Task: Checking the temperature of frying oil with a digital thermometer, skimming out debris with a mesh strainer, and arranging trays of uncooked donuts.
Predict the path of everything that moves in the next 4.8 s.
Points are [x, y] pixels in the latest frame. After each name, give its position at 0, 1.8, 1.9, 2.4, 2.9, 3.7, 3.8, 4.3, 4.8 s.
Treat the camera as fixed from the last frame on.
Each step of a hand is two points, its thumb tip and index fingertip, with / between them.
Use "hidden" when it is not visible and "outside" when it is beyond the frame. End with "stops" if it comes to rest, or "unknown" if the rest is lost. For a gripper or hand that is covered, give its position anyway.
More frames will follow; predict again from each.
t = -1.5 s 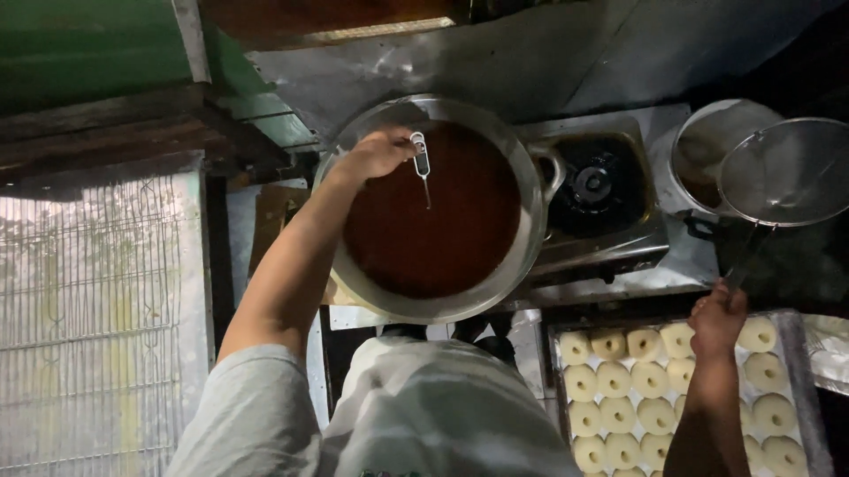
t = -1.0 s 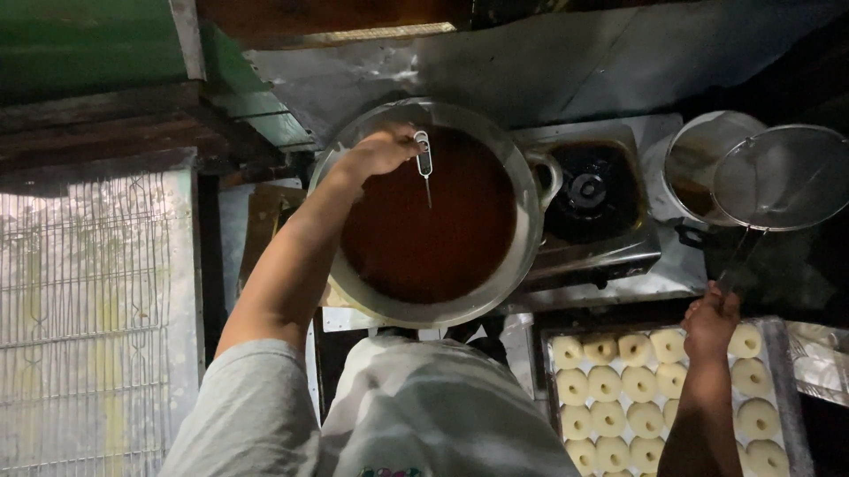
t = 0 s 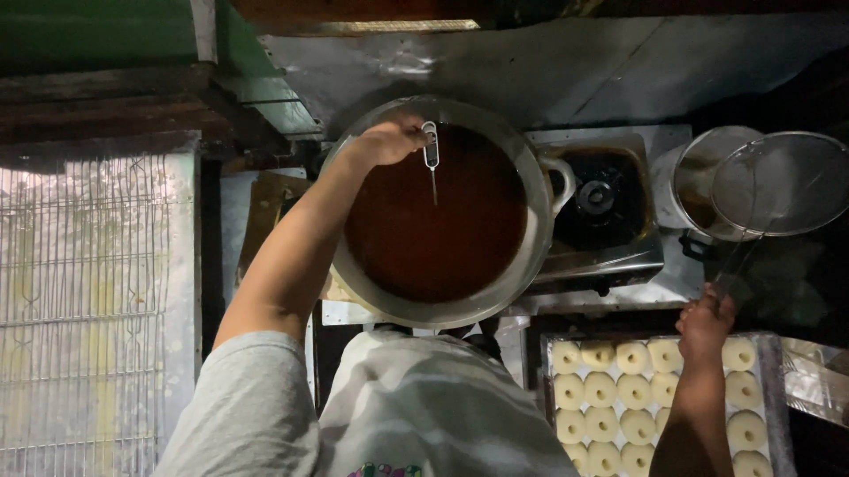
white digital probe thermometer: [431, 151] [293, 274] [322, 277] [349, 275] stops
metal mesh strainer: [780, 187] hidden hidden hidden hidden [674, 170] [674, 154] [642, 146] [392, 172]
left hand: [430, 137]/[425, 128] [283, 283]/[284, 279] [313, 289]/[314, 283] [342, 287]/[343, 297] [341, 287]/[338, 299] [448, 313]/[458, 323] [449, 313]/[457, 324] [435, 331]/[437, 343] [429, 301]/[442, 283]
right hand: [712, 288]/[705, 286] [722, 283]/[719, 315] [730, 287]/[720, 304] [693, 294]/[691, 293] [680, 275]/[674, 273] [667, 269]/[662, 265] [664, 270]/[657, 268] [604, 291]/[593, 284] [422, 301]/[412, 319]

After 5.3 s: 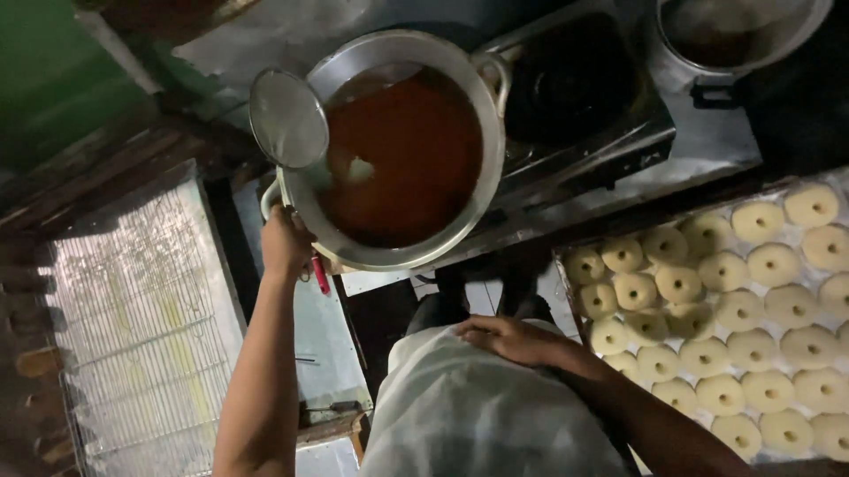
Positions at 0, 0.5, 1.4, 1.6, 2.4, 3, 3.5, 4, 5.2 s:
metal mesh strainer: [289, 123] [351, 111] [434, 144] [437, 146] [439, 142] [438, 139] [412, 82] outside outside
left hand: [298, 217]/[295, 213] [354, 204]/[349, 208] [413, 244]/[421, 237] [415, 245]/[424, 241] [416, 246]/[426, 239] [416, 230]/[427, 228] [384, 187]/[396, 185] [580, 49]/[587, 24] [458, 42]/[457, 66]
right hand: [463, 327]/[454, 331] [498, 335]/[482, 342] [497, 337]/[481, 340] [502, 338]/[487, 341] [511, 332]/[495, 333] [507, 314]/[493, 314] [492, 308]/[482, 303] [552, 297]/[534, 291] [548, 301]/[533, 293]

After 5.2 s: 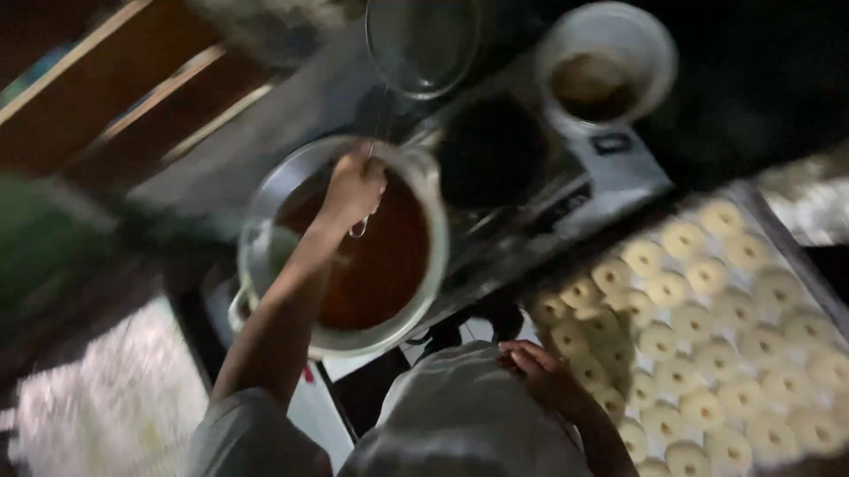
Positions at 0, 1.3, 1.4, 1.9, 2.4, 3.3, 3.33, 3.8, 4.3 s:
metal mesh strainer: [421, 42] [349, 214] [360, 219] [379, 233] [373, 230] [590, 20] [591, 27] [587, 59] [314, 102]
left hand: [379, 154]/[383, 170] [357, 314]/[358, 299] [364, 315]/[367, 305] [370, 332]/[382, 324] [366, 327]/[379, 318] [516, 122]/[513, 118] [522, 120]/[518, 115] [527, 134]/[525, 123] [320, 166]/[323, 142]
right hand: [515, 354]/[502, 349] [479, 360]/[468, 358] [474, 359]/[465, 358] [460, 358]/[447, 358] [470, 358]/[460, 356] [504, 365]/[501, 356] [511, 366]/[506, 353] [533, 360]/[520, 357] [492, 375]/[479, 372]

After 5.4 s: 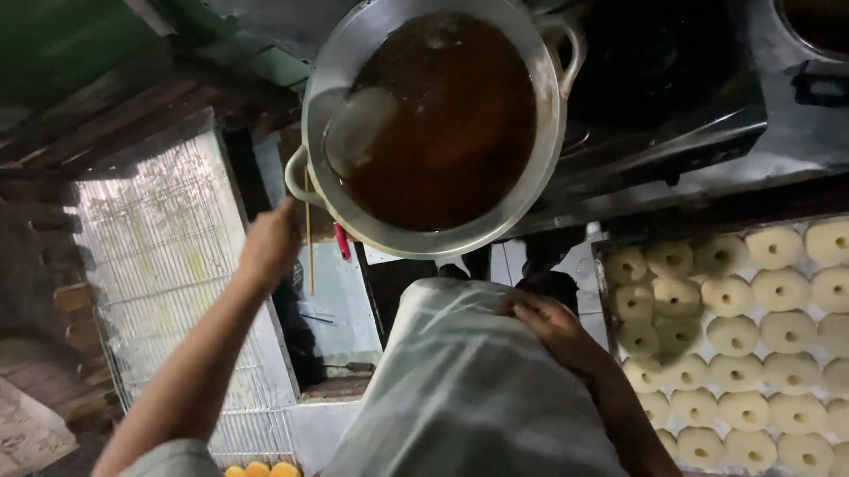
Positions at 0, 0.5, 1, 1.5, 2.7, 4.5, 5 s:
metal mesh strainer: [358, 133] [426, 163] [476, 141] [483, 136] [481, 153] outside outside
left hand: [299, 229]/[302, 215] [379, 253]/[386, 252] [403, 229]/[412, 230] [408, 233]/[414, 230] [405, 263]/[405, 257] outside outside
right hand: [520, 304]/[503, 306] [534, 305]/[511, 302] [545, 308]/[523, 303] [541, 304]/[517, 297] [524, 362]/[494, 329] unknown

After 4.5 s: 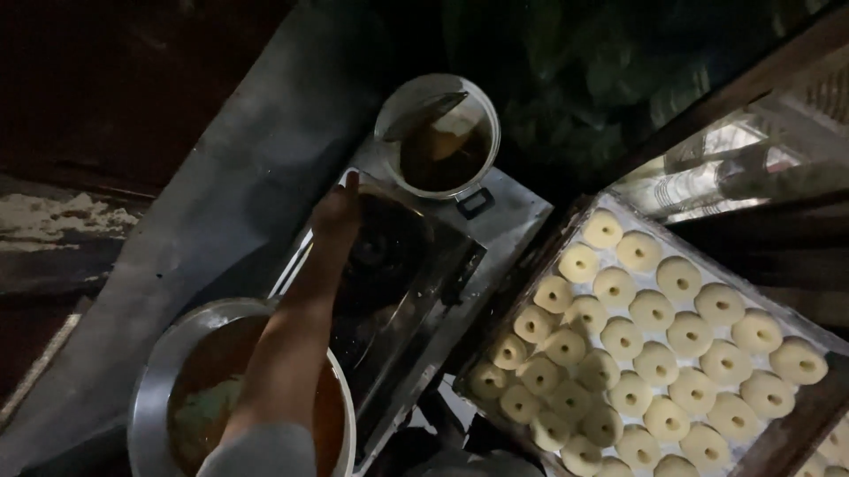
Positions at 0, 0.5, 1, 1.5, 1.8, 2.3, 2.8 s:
metal mesh strainer: [422, 118] [352, 115] [128, 440] [157, 432] [202, 404] [257, 414] [257, 472]
left hand: [351, 199]/[350, 178] [325, 227]/[321, 207] outside outside/[218, 476] [262, 453]/[268, 452] [285, 464]/[291, 468] outside

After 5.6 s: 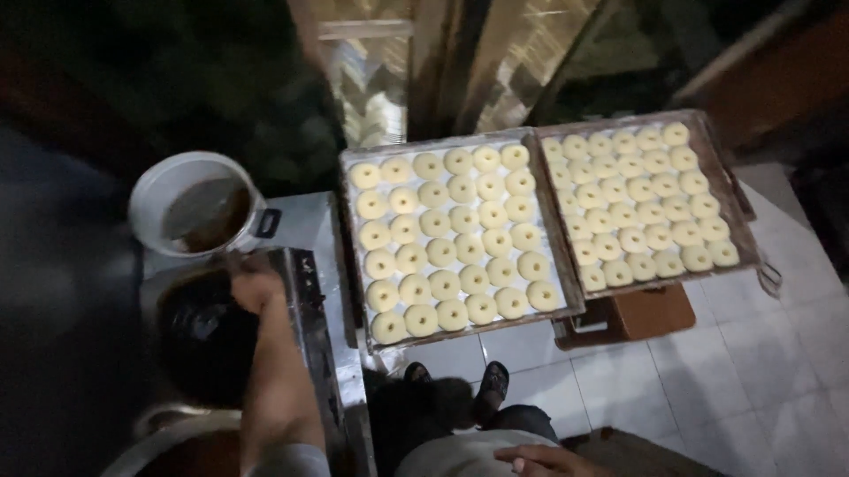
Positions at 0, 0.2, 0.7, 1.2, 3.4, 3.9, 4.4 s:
left hand: [249, 253]/[251, 262] [252, 262]/[240, 258] [249, 264]/[231, 256] [260, 273]/[237, 265] [246, 264]/[259, 260] [339, 341]/[347, 350] outside
right hand: [512, 455]/[496, 454] [521, 458]/[501, 456] [530, 461]/[507, 453] [524, 457]/[503, 453] unknown

